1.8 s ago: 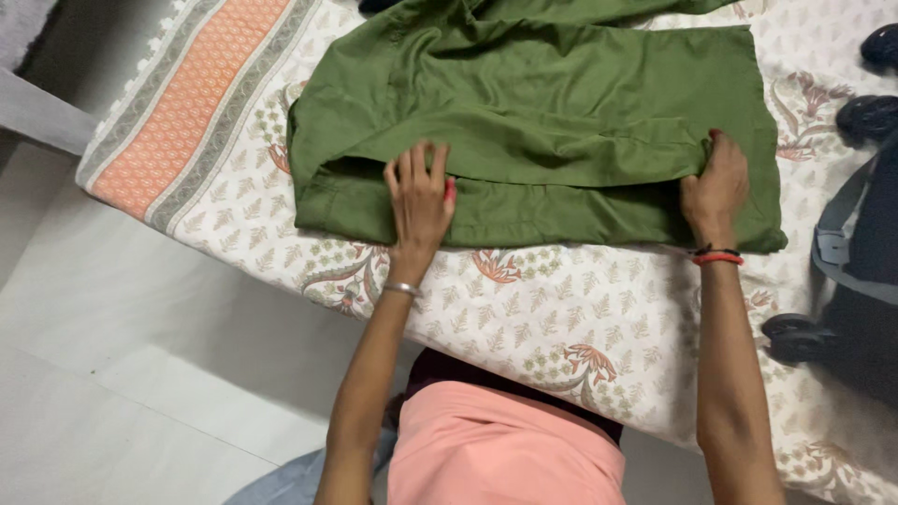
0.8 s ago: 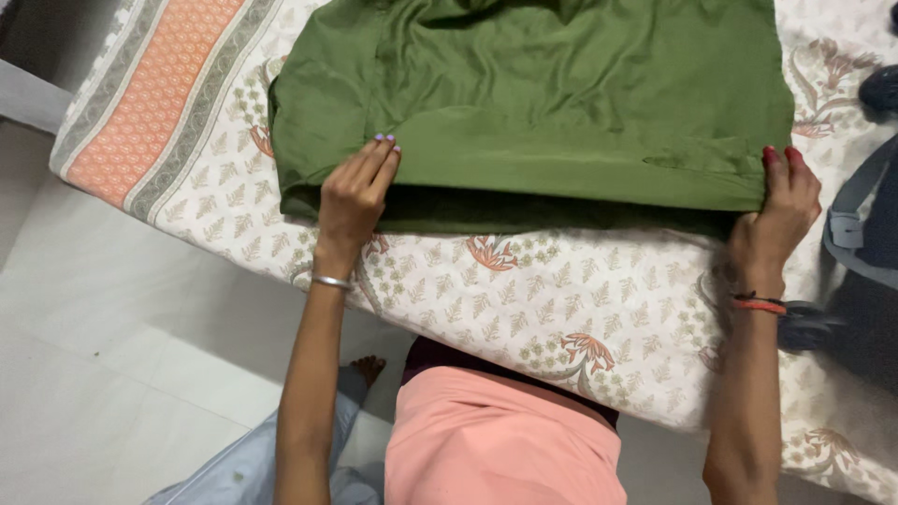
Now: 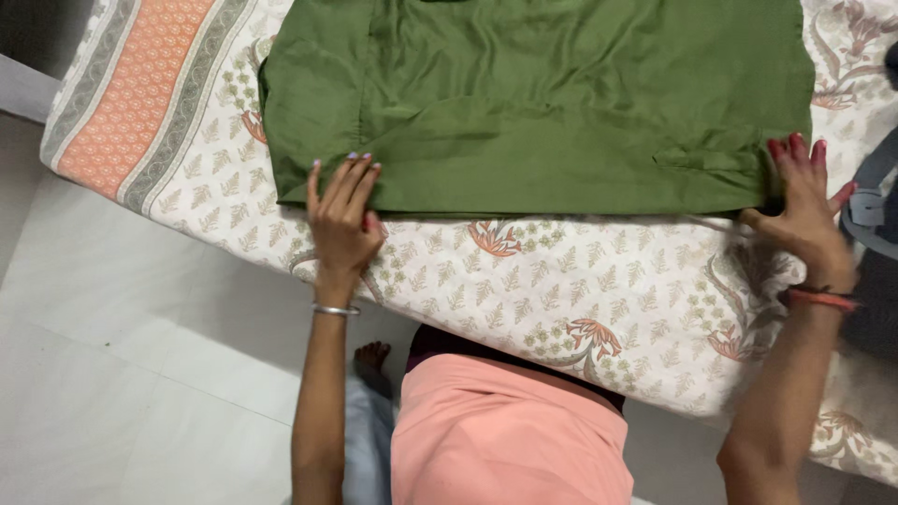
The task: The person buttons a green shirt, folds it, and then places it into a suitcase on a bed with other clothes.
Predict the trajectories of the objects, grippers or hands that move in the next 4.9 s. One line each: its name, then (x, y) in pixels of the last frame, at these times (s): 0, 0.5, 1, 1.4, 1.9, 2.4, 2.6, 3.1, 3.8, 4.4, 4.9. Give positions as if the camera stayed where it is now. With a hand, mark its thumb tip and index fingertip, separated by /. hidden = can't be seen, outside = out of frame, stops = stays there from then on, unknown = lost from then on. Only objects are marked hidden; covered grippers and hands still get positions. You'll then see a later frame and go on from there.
green button-up shirt: (537, 87) (540, 78) (541, 75) (543, 68) (546, 62) (542, 72) (548, 73) (529, 88) (506, 91) (515, 89) (525, 83)
left hand: (361, 202)/(378, 166) (452, 128)/(427, 108) (432, 131)/(418, 103) (421, 109)/(416, 91) (419, 113)/(417, 87) (475, 206)/(469, 155) (462, 202)/(461, 162) (441, 204)/(457, 174) (433, 200)/(454, 182) (458, 207)/(456, 169) (513, 158)/(513, 119)
right hand: (752, 216)/(773, 141) (731, 150)/(731, 127) (753, 154)/(757, 130) (761, 122)/(768, 114) (754, 116)/(763, 101) (766, 163)/(775, 133) (785, 166)/(810, 150) (784, 167)/(815, 154) (794, 158)/(813, 153) (813, 164)/(840, 146) (749, 149)/(791, 115)

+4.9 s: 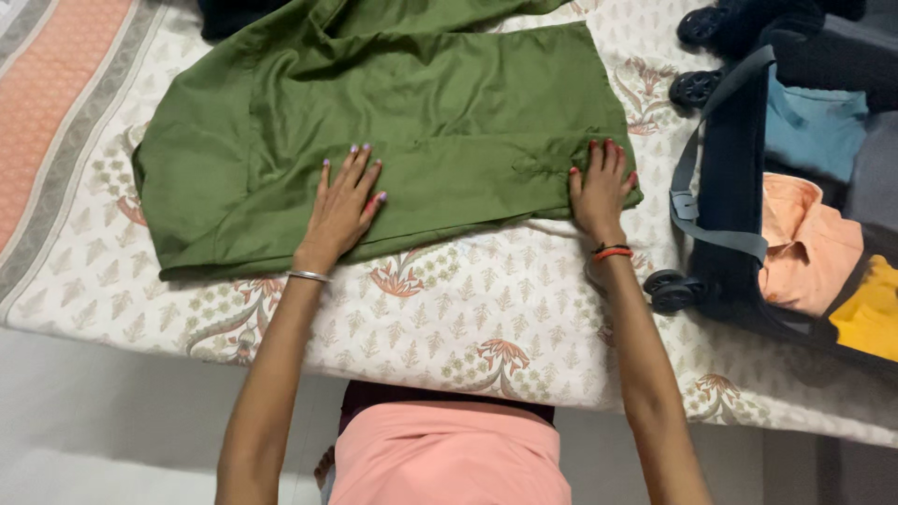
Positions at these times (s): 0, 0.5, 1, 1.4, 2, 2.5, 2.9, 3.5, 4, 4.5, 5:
green button-up shirt: (384, 129) (387, 126) (390, 126) (388, 116) (390, 137) (385, 135) (382, 147) (373, 159) (384, 162) (397, 148) (395, 152)
left hand: (383, 195)/(378, 161) (376, 197)/(376, 160) (376, 199)/(371, 161) (346, 130)/(347, 108) (337, 57)/(344, 35) (332, 65)/(333, 54) (344, 127)/(341, 121) (311, 137)/(320, 78) (273, 96)/(236, 78) (271, 112)/(263, 103) (263, 149)/(260, 116)
right hand: (573, 171)/(594, 143) (574, 170)/(595, 139) (580, 168)/(601, 134) (529, 108)/(539, 68) (542, 45)/(530, 7) (577, 41)/(572, 36) (587, 88)/(581, 83) (518, 85)/(510, 66) (402, 47)/(412, 38) (443, 53)/(451, 28) (458, 77)/(465, 54)

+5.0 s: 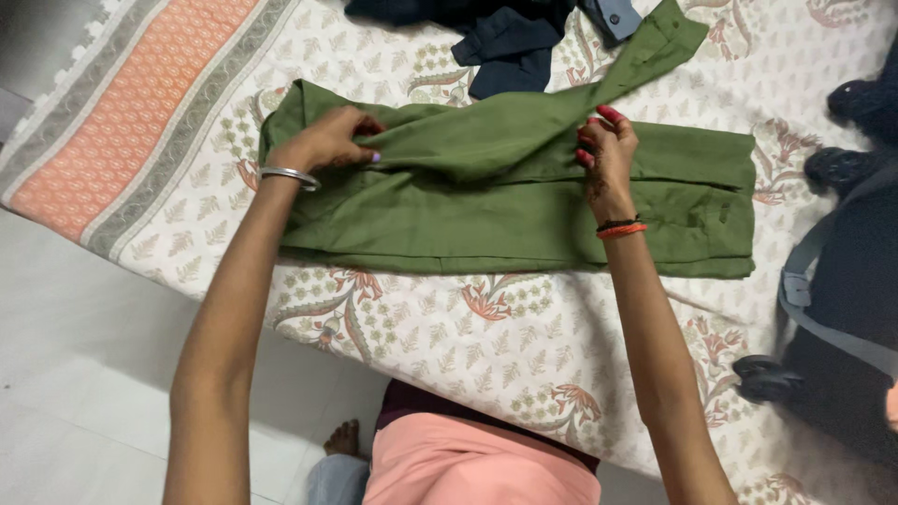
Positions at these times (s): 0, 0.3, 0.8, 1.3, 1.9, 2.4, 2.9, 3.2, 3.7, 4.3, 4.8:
green button-up shirt: (505, 189) (503, 188) (487, 185) (518, 193) (501, 207) (498, 207) (493, 209) (494, 208) (492, 203) (489, 205) (510, 192)
left hand: (380, 159)/(384, 126) (402, 127)/(377, 139) (440, 139)/(426, 122) (418, 183)/(407, 167) (517, 162)/(513, 182) (504, 161)/(497, 157) (504, 178)/(499, 167) (510, 175)/(506, 164) (499, 178)/(494, 157) (434, 177)/(421, 174) (370, 134)/(359, 121)
right hand: (589, 129)/(601, 107) (601, 89)/(611, 85) (595, 90)/(594, 83) (655, 131)/(654, 157) (652, 140)/(644, 118) (649, 178)/(644, 178) (613, 173)/(639, 165) (627, 177)/(644, 167) (694, 155)/(701, 170) (725, 170)/(721, 159) (768, 152)/(771, 134)

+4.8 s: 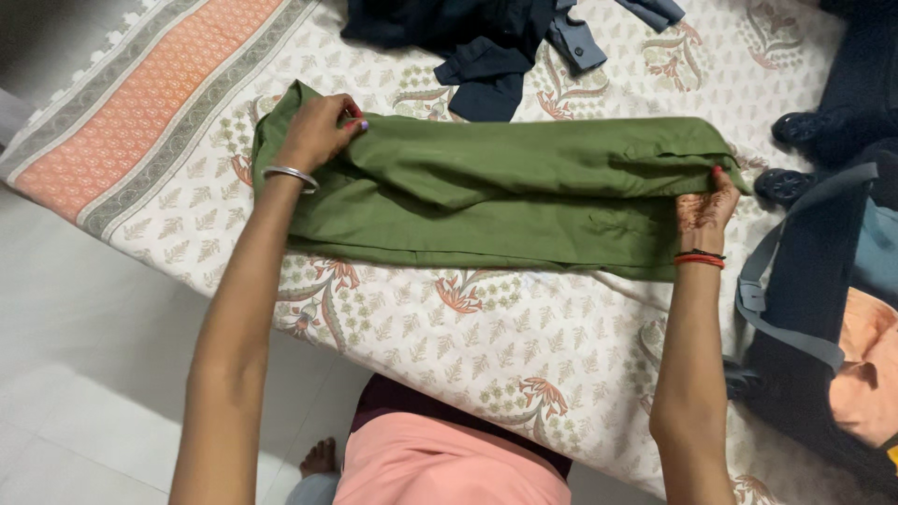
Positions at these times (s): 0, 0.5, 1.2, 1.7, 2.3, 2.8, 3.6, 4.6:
green button-up shirt: (491, 191) (487, 189) (463, 189) (475, 191) (464, 196) (452, 192) (456, 188) (461, 185)
left hand: (363, 127)/(353, 116) (344, 103)/(332, 107) (465, 201)/(453, 182) (449, 196)/(446, 187) (533, 183)/(522, 148) (556, 189)/(545, 149) unknown
right hand: (720, 165)/(722, 149) (702, 178)/(704, 163) (680, 178)/(683, 183) (696, 183)/(687, 174) (681, 194)/(698, 189) (653, 207)/(681, 187) (640, 207)/(665, 185) (668, 200)/(690, 195)

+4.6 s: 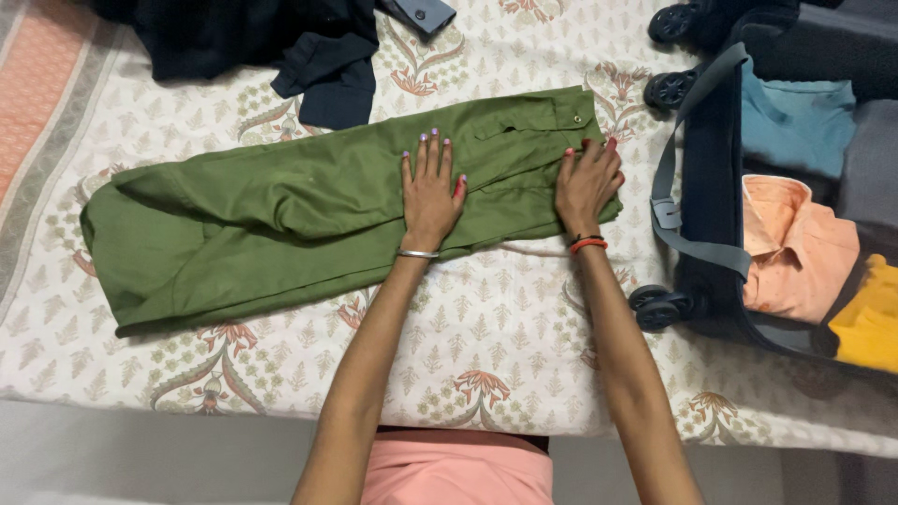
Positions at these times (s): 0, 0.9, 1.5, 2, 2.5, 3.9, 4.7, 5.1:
green button-up shirt: (351, 206) (355, 209) (331, 223) (308, 225) (302, 231) (215, 218) (225, 251) (249, 240)
left hand: (462, 177)/(445, 140) (458, 180)/(442, 145) (508, 140)/(511, 115) (445, 149)/(472, 129) (369, 160)/(387, 141) (108, 266)/(130, 225) (90, 283)/(112, 238) (111, 283)/(99, 272)
right hand: (567, 149)/(588, 135) (583, 142)/(593, 147) (535, 141)/(538, 123) (462, 163)/(470, 116) (371, 180)/(375, 128) (132, 260)/(116, 212) (331, 192)/(359, 162) (366, 191)/(385, 182)

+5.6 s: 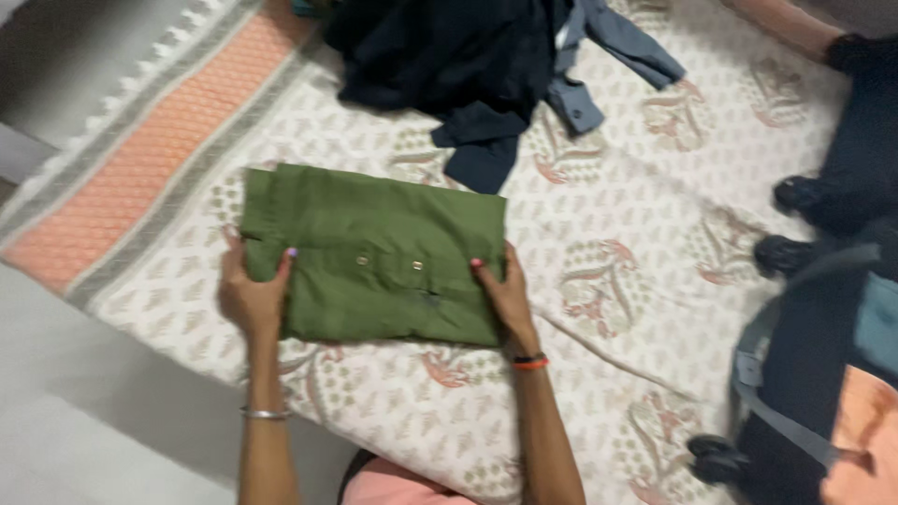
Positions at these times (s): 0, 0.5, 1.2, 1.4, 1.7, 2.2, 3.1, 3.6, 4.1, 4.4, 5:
green button-up shirt: (379, 257) (374, 261) (593, 285) (596, 293) (597, 288) (610, 296) (592, 277) (588, 274) (587, 281) (585, 280) (574, 277)
left hand: (293, 252)/(233, 230) (281, 253)/(252, 244) (511, 237)/(507, 224) (526, 259)/(518, 240) (491, 247)/(492, 232) (490, 245)/(491, 226) (516, 194)/(523, 180) (509, 194)/(508, 182) (578, 263)/(582, 231) (577, 270)/(582, 231) (608, 269)/(615, 240)
right hand: (476, 263)/(490, 239) (474, 276)/(490, 242) (685, 331)/(700, 303) (690, 340)/(700, 327) (691, 348)/(705, 341) (649, 316)/(662, 305) (545, 211)/(562, 194) (555, 210)/(560, 193) (621, 274)/(632, 253) (637, 283)/(661, 267) (664, 318)/(665, 310)

